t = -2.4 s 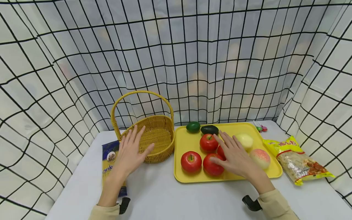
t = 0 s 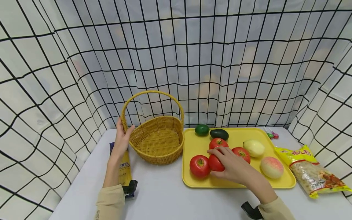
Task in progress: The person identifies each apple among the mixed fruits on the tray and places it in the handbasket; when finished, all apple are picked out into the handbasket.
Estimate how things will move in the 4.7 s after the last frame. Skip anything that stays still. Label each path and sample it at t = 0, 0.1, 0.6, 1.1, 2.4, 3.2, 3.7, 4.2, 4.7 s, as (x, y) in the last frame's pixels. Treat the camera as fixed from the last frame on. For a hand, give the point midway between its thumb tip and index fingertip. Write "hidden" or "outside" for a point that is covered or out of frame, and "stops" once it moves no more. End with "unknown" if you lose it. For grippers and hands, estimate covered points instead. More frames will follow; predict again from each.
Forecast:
red apple: (217, 163) (211, 157) (167, 137) (146, 139) (147, 144) stops
right hand: (201, 161) (195, 158) (154, 140) (135, 138) (146, 134) (177, 158) (181, 163) (186, 169) (186, 166)

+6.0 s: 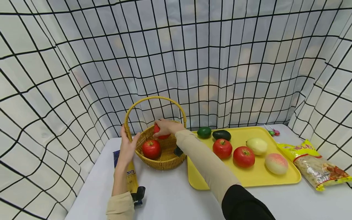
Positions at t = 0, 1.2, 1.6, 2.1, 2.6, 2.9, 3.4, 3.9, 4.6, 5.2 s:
red apple: (161, 131) (157, 137) stops
red apple: (222, 149) (222, 149) (222, 149) (222, 149) (222, 149) (222, 149) (222, 149) (221, 155) (213, 155) (200, 149)
right hand: (148, 130) (146, 128) (157, 137) (196, 138) (204, 139) (205, 143) (208, 147) (208, 156) (200, 156) (186, 151)

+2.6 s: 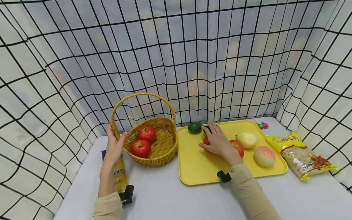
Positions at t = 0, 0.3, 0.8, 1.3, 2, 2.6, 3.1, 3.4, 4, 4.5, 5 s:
red apple: (210, 143) (210, 143) (211, 144) (210, 150) (201, 151) (188, 146) (164, 139) (161, 138) (162, 142) stops
right hand: (194, 135) (195, 139) (199, 143) (198, 151) (190, 151) (175, 147) (151, 138) (149, 136) (150, 139) (149, 141) (183, 139)

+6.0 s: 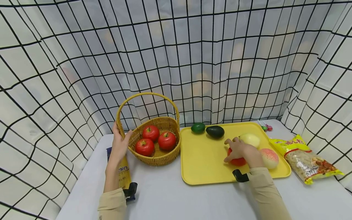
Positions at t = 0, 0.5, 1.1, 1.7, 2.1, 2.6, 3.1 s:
red apple: (237, 156) (237, 157) (212, 153) (160, 125) (162, 125) (161, 130) (162, 131)
right hand: (218, 153) (220, 158) (195, 152) (147, 128) (151, 121) (152, 129) (153, 132)

